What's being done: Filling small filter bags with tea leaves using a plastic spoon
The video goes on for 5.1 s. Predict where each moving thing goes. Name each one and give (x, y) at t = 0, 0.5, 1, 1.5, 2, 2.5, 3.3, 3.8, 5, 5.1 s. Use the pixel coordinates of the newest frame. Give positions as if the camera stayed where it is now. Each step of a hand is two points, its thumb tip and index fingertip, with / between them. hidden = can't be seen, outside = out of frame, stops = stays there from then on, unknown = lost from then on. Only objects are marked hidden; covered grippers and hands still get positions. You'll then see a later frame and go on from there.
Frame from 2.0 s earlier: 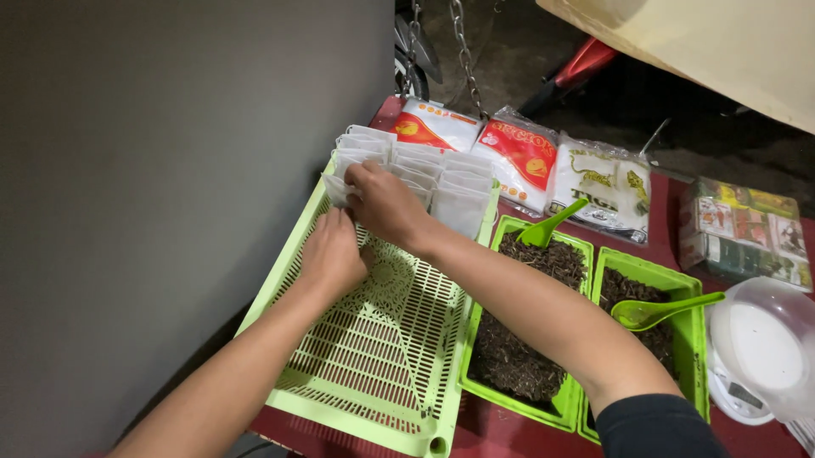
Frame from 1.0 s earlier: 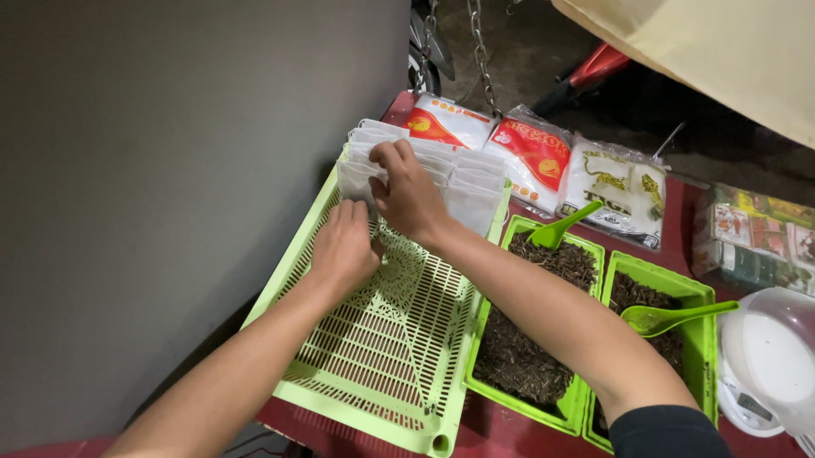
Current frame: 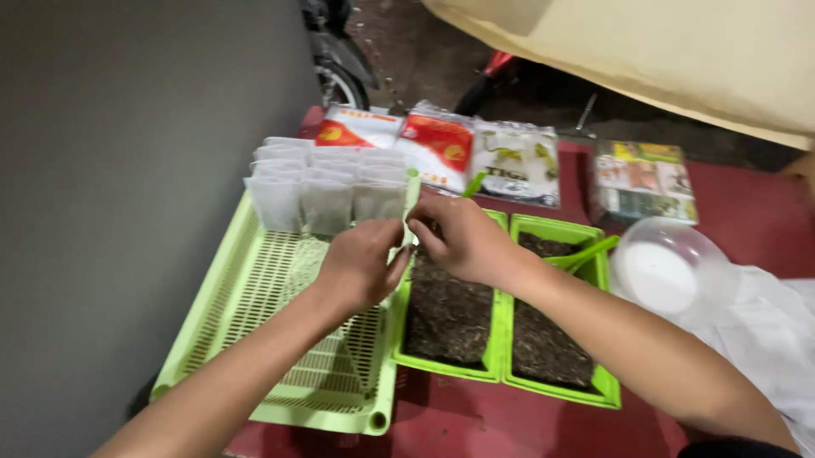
white drawstring filter bag: hidden hidden hidden hidden (800, 336) outside (586, 280) (565, 285) (538, 280) (540, 277)
left hand: (407, 252)/(395, 248) (604, 279)/(597, 267) (743, 341)/(762, 320) (751, 350)/(775, 332) (745, 366)/(769, 349) (789, 347)/outside (562, 289)/(615, 220) (539, 295)/(564, 260) (516, 261)/(529, 272) (517, 259)/(533, 269)
right hand: (410, 228)/(409, 227) (617, 267)/(612, 247) outside/(799, 289) (800, 341)/(796, 330) (788, 351)/(769, 328) outside (608, 264)/(612, 229) (574, 258)/(573, 248) (580, 263)/(558, 253) (585, 260)/(563, 250)

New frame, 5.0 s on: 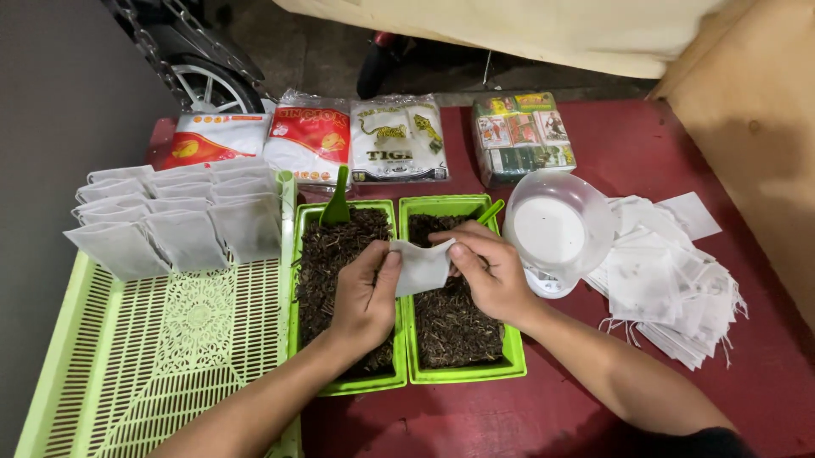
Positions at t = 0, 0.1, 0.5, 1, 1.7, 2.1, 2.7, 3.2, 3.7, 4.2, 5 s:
white drawstring filter bag: (422, 267) (423, 264) (426, 254) (425, 275) (420, 269) (415, 264) (403, 266) (401, 275) (416, 257) (406, 268) (407, 278)
left hand: (391, 255)/(411, 261) (391, 254)/(413, 259) (392, 251)/(410, 248) (416, 269)/(413, 258) (422, 279)/(408, 239) (435, 290)/(405, 216) (400, 280)/(400, 239) (406, 287)/(408, 243) (423, 281)/(423, 220) (415, 296)/(418, 232) (415, 293)/(413, 257)
right hand: (456, 242)/(434, 235) (459, 238)/(438, 231) (458, 243)/(458, 242) (461, 246)/(459, 243) (443, 259)/(434, 257) (435, 273)/(426, 248) (436, 281)/(415, 271) (441, 285)/(420, 291) (453, 269)/(425, 269) (447, 289)/(410, 275) (453, 276)/(415, 279)

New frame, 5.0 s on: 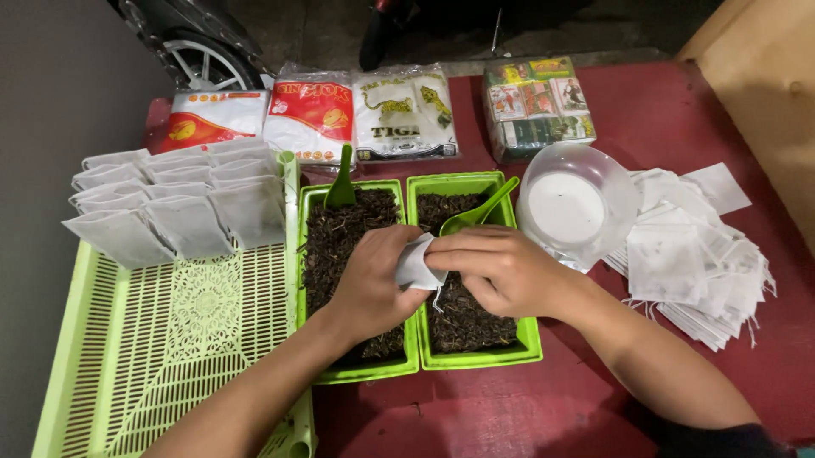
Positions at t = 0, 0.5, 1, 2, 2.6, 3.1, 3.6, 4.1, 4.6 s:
green plastic spoon: (479, 212) (479, 212) (479, 212) (475, 224) (467, 228) (458, 221) (466, 222) (473, 225) (486, 220)
left hand: (427, 277)/(425, 240) (428, 291)/(437, 246) (423, 282)/(429, 241) (407, 269)/(411, 235) (405, 273)/(410, 231) (403, 270)/(408, 227) (414, 273)/(411, 227) stops
right hand: (468, 261)/(427, 265) (461, 276)/(424, 276) (466, 258)/(423, 257) (477, 211)/(482, 212) (471, 221)/(465, 210) (456, 217)/(452, 213) (470, 205)/(477, 198) (484, 199)/(479, 196) (488, 204)/(485, 194)

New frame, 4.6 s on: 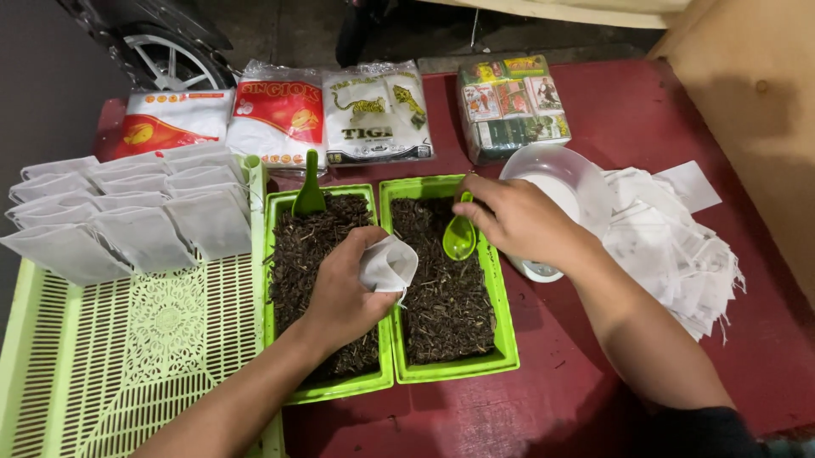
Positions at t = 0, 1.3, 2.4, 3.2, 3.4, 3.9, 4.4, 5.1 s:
white drawstring filter bag: (387, 266) (374, 255) (376, 256) stops
green plastic spoon: (461, 226) (428, 287) (444, 248) (450, 218) (444, 212) (431, 231) (437, 242) (454, 220)
left hand: (388, 283)/(387, 235) (379, 263)/(372, 225) (379, 270)/(374, 225) stops
right hand: (463, 210)/(460, 199) (429, 257)/(414, 251) (450, 218)/(441, 211) (459, 194)/(460, 184) (457, 184)/(456, 180) (437, 215)/(432, 201) (442, 216)/(438, 204) (461, 197)/(463, 180)

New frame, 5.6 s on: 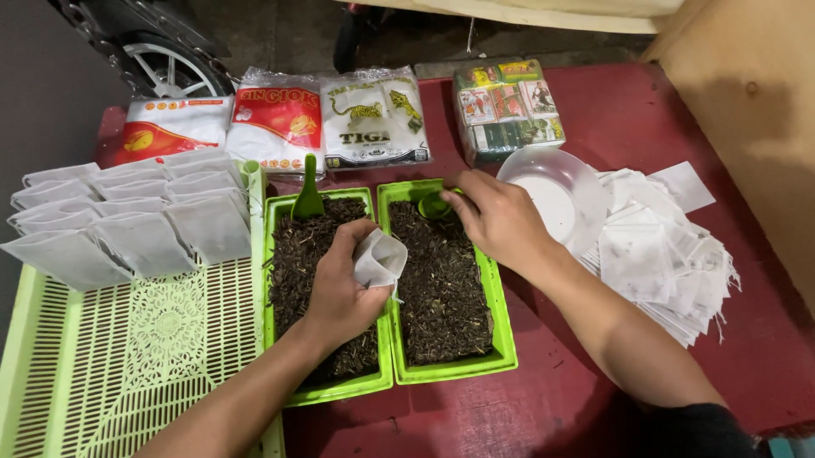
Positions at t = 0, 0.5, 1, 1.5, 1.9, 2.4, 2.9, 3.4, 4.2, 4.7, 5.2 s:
green plastic spoon: (441, 201) (442, 193) (449, 210) (441, 230) (438, 230) (454, 219) (463, 206) (461, 213) (472, 204) (461, 193) (442, 205)
left hand: (382, 276)/(376, 230) (381, 277)/(376, 229) (383, 273)/(376, 230) (385, 272)/(376, 229) (383, 277)/(376, 231) (380, 277)/(379, 233) (378, 263)/(377, 233) (395, 254)/(380, 233) (407, 261)/(379, 239) (411, 266)/(384, 233) (413, 271)/(391, 230)
right hand: (447, 196)/(452, 194) (451, 197)/(451, 199) (455, 199)/(462, 197) (439, 215)/(436, 213) (441, 209)/(439, 214) (463, 184)/(461, 195) (479, 169)/(473, 181) (479, 171)/(469, 187) (492, 152)/(481, 168) (488, 139)/(479, 159) (470, 155)/(460, 175)

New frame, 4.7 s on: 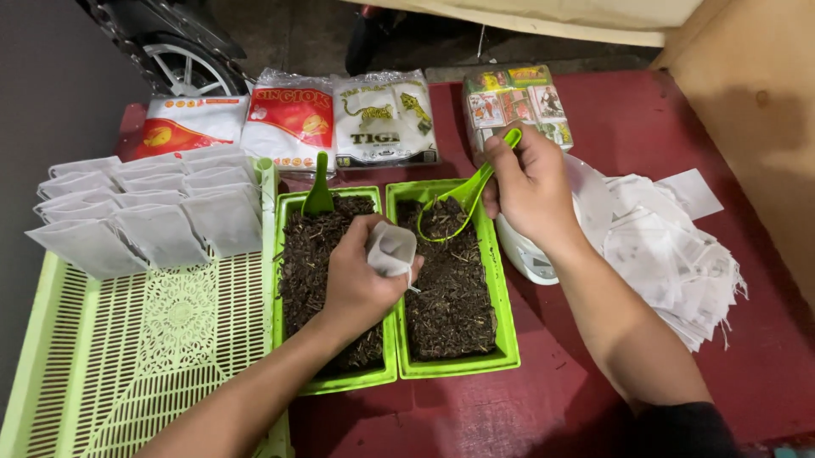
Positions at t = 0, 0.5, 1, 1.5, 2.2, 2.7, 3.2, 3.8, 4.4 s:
green plastic spoon: (467, 192) (449, 203) (445, 207) (440, 210) (432, 218) stops
right hand: (496, 140)/(486, 159) (477, 156)/(467, 175) (471, 167)/(464, 184) (466, 176)/(459, 196) (462, 195)/(454, 207) (465, 196)/(455, 207) (465, 205)/(452, 215) (463, 202)/(453, 210) (472, 198)/(461, 207)

